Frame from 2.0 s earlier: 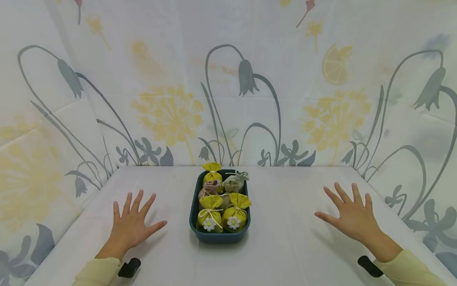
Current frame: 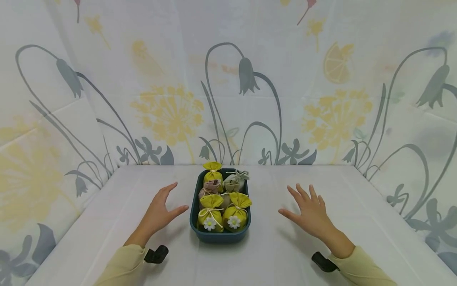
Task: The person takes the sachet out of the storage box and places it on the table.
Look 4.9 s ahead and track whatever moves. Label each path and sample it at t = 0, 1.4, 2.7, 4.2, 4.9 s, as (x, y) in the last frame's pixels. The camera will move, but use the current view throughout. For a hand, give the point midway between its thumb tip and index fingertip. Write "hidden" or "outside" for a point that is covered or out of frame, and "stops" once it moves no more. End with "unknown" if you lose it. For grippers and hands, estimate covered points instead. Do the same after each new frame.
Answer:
yellow sachet with white flower: (236, 214) (236, 214) (235, 214) (235, 203) (260, 193)
left hand: (185, 194) (199, 198) stops
right hand: (285, 198) (260, 194) (240, 199) (239, 181) (265, 172)

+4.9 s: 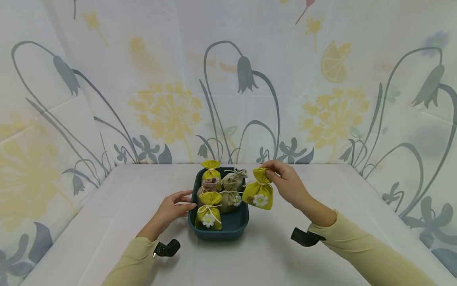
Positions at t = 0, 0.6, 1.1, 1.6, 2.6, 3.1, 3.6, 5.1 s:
yellow sachet with white flower: (258, 191) (273, 186) (273, 177) (266, 177) stops
right hand: (264, 170) (276, 165) (277, 160) (270, 162) (277, 171) (279, 183) (270, 191) (235, 180)

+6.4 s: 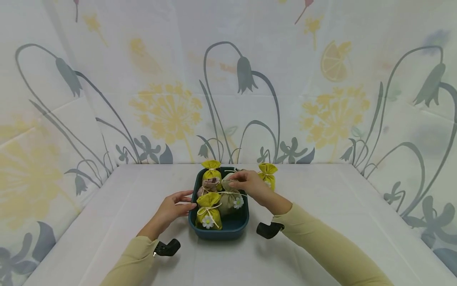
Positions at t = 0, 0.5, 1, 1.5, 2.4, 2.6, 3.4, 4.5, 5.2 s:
olive-green sachet with white flower: (231, 199) (232, 205) (235, 211) (252, 217) (280, 212) (283, 206) (290, 186) (286, 182) (287, 180)
right hand: (231, 182) (234, 185) (241, 191) (258, 198) (290, 194) (293, 189) (300, 170) (296, 168) (301, 182)

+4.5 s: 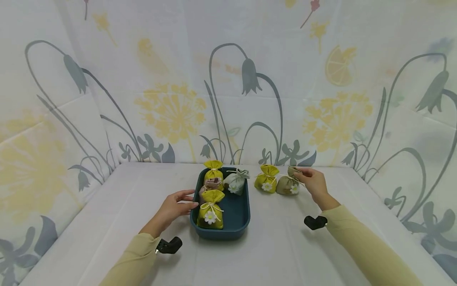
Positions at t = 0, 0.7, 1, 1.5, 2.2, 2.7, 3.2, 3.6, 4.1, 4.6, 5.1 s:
right hand: (298, 171) (302, 184) (300, 187) (293, 192) (276, 189) (266, 184) (257, 176) (253, 174) (247, 173) (245, 173) (244, 171)

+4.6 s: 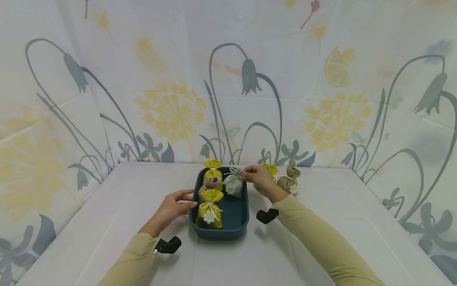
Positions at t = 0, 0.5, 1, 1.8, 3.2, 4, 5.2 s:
pale gray-blue sachet with white flower: (233, 183) (234, 184) (239, 185) (267, 192) (267, 200) stops
right hand: (244, 173) (243, 171) (252, 170) (277, 177) (284, 184) (279, 193) (247, 185)

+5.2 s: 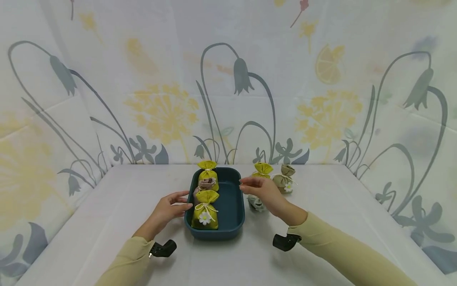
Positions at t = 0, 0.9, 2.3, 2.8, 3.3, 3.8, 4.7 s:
yellow sachet with white flower: (206, 212) (206, 212) (209, 215) (214, 214) (229, 211) (252, 211) (289, 199)
right hand: (242, 184) (219, 183) (214, 200) (221, 197) (238, 193) (261, 194) (299, 183)

